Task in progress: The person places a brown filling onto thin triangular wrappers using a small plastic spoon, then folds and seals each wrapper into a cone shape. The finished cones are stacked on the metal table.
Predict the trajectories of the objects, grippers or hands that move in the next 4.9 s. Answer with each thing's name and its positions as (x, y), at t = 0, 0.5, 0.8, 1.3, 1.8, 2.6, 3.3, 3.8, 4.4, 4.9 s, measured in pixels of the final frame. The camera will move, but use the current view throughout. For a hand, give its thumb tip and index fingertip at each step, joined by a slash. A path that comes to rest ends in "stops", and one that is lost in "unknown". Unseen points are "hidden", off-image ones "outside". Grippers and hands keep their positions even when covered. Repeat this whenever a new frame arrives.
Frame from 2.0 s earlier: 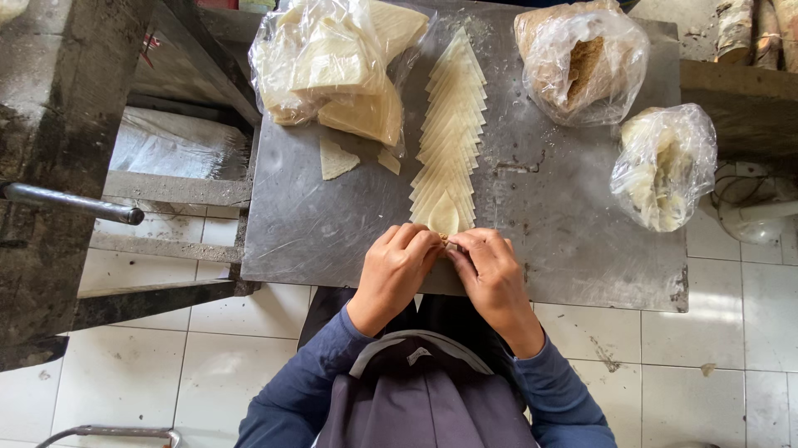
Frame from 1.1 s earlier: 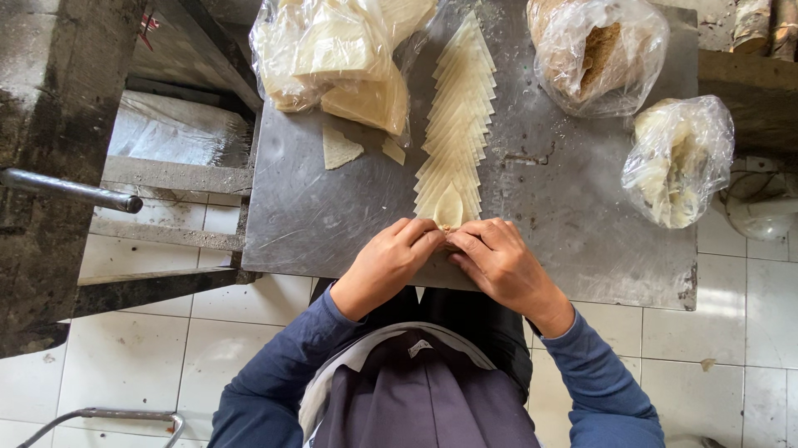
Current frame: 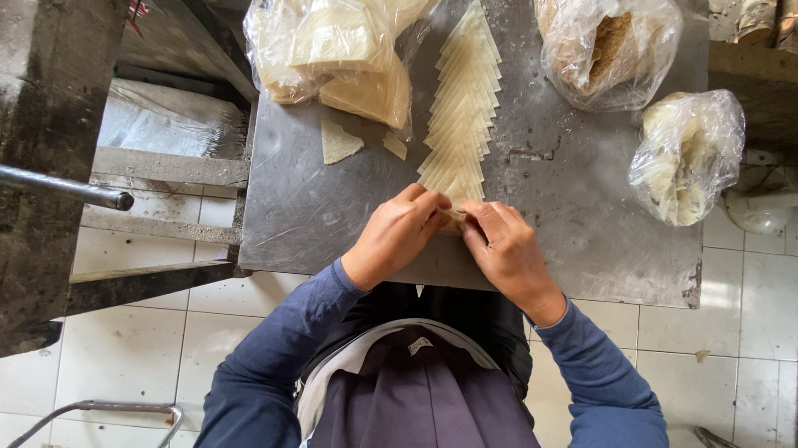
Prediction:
thin triangular pastry wrapper: (454, 209) (454, 207) (449, 203) (450, 204) (450, 200) (448, 196) (460, 162) (711, 193) hidden hidden
right hand: (464, 224)/(464, 206) (462, 227)/(456, 216) (454, 231)/(450, 215) (457, 222)/(453, 207) (454, 213)/(451, 202) (454, 217)/(462, 178) (471, 177)/(470, 159) (701, 221)/(726, 215) (638, 270)/(639, 272) (658, 308)/(670, 309)

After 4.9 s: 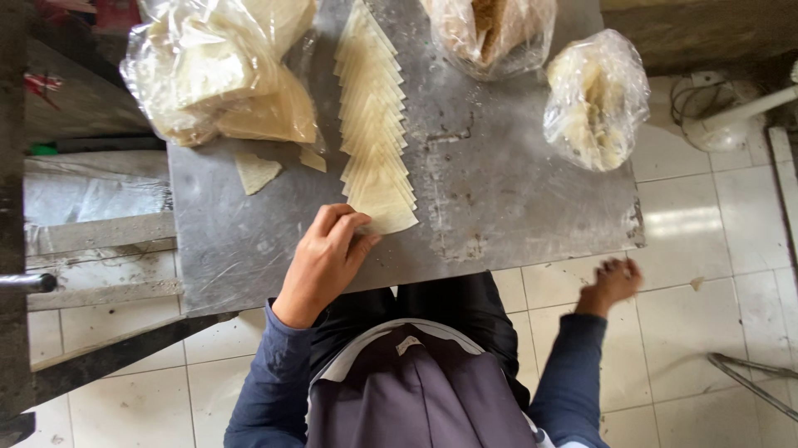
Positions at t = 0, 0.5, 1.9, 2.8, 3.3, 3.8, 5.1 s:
left hand: (374, 238)/(365, 219) (361, 230)/(341, 219) (364, 235)/(347, 224) (365, 236)/(348, 224) (359, 233)/(339, 225) (358, 228)/(344, 227) (356, 226)/(345, 219)
right hand: (626, 256)/(638, 253) (574, 108)/(572, 96) (538, 7)/outside (502, 47)/(490, 44) (483, 46)/(482, 41) (500, 35)/(503, 33) (506, 53)/(510, 50)

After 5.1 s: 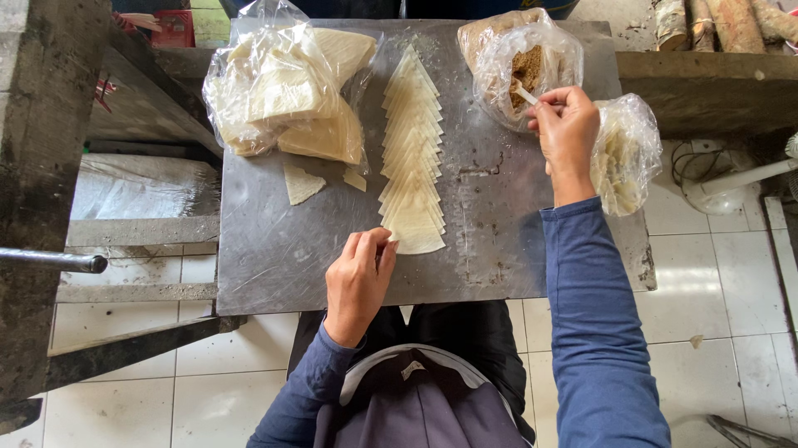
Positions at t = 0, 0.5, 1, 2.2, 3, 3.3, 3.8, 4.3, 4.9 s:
small white plastic spoon: (526, 95) (551, 85) (462, 198) (430, 230) (521, 107) stops
left hand: (393, 243)/(385, 235) (392, 242)/(381, 235) (384, 239)/(377, 236) (393, 243)/(387, 236) (394, 250)/(396, 231) (397, 249)/(394, 228) (402, 252)/(400, 240) (403, 262)/(406, 243) (398, 256)/(403, 242)
right hand: (539, 102)/(542, 99) (568, 98)/(573, 95) (489, 202)/(488, 197) (468, 239)/(455, 232) (457, 232)/(456, 213) (437, 247)/(436, 233) (440, 240)/(433, 232) (426, 251)/(418, 237) (422, 261)/(418, 234)

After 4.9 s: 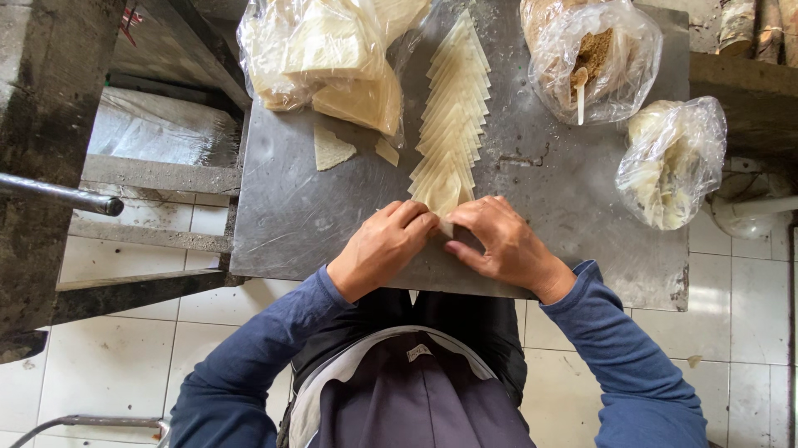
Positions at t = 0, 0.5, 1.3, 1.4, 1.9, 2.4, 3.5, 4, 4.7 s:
thin triangular pastry wrapper: (443, 209) (443, 211) (442, 206) (442, 205) (440, 202) (445, 204) (443, 189) (443, 182) (441, 174)
left hand: (425, 238)/(432, 224) (424, 244)/(441, 224) (425, 238)/(435, 221) (427, 230)/(436, 218) (426, 209)/(432, 195) (428, 213)/(427, 209) (427, 203)/(424, 195) (431, 204)/(430, 192) (429, 186)/(427, 179)
right hand: (449, 247)/(451, 218) (477, 206)/(469, 193) (455, 231)/(450, 219) (456, 225)/(449, 215) (455, 215)/(447, 205) (452, 219)/(447, 205) (452, 206)/(451, 197) (453, 200)/(451, 188) (455, 203)/(451, 166)

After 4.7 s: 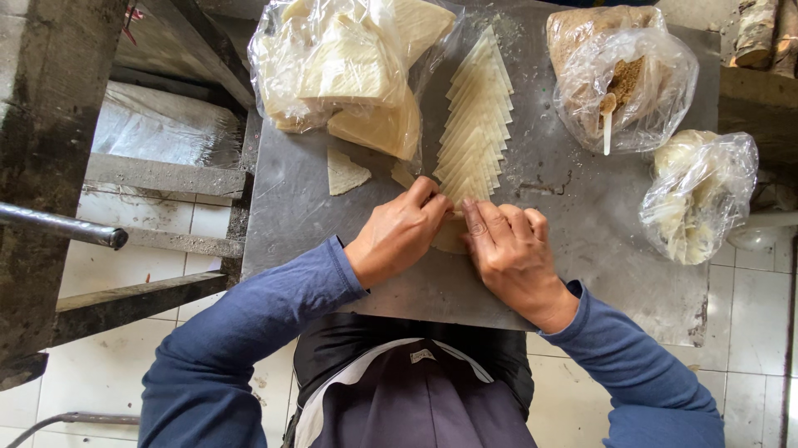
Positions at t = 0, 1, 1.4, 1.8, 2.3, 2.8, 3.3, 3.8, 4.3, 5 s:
thin triangular pastry wrapper: (456, 209) (459, 182) (468, 171) (704, 249) hidden hidden hidden hidden hidden hidden
thin triangular pastry wrapper: hidden (462, 231) (462, 231) (462, 231) (462, 231) (462, 231) (462, 231) (457, 228) (499, 171) (462, 237)
left hand: (442, 217)/(441, 210) (442, 220)/(447, 181) (444, 222)/(445, 182) (446, 225)/(446, 190) (444, 210)/(443, 191) (444, 208)/(444, 194) (431, 227)/(438, 209) (428, 235)/(436, 211) (425, 237)/(437, 211) (448, 239)/(449, 220)
right hand: (469, 236)/(467, 199) (471, 191)/(467, 170) (481, 175)/(486, 167) (715, 278)/(739, 285) (618, 324)/(623, 325) (670, 316)/(670, 313) (650, 303)/(670, 297) (463, 261)/(455, 247) (528, 167)/(524, 168) (472, 279)/(466, 265)

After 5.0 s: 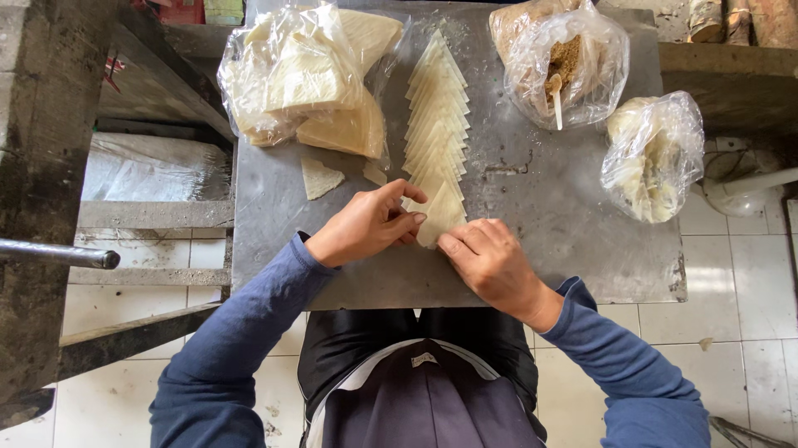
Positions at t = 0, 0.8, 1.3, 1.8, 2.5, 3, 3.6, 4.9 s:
small white plastic spoon: (556, 102) (560, 93) (564, 94) (575, 90) (460, 227) (449, 232) (451, 230) (546, 93)
left hand: (423, 218)/(423, 201) (422, 231)/(419, 211) (424, 240)/(425, 211) (421, 240)/(421, 214) (414, 241)/(415, 213) (415, 241)/(415, 212) (414, 241)/(416, 212) (423, 242)/(427, 219)
right hand: (450, 252)/(442, 239) (555, 107)/(564, 94) (561, 97)/(562, 93) (583, 98)/(580, 91) (482, 233)/(475, 225) (478, 247)/(461, 233) (481, 242)/(465, 233) (473, 252)/(463, 241)

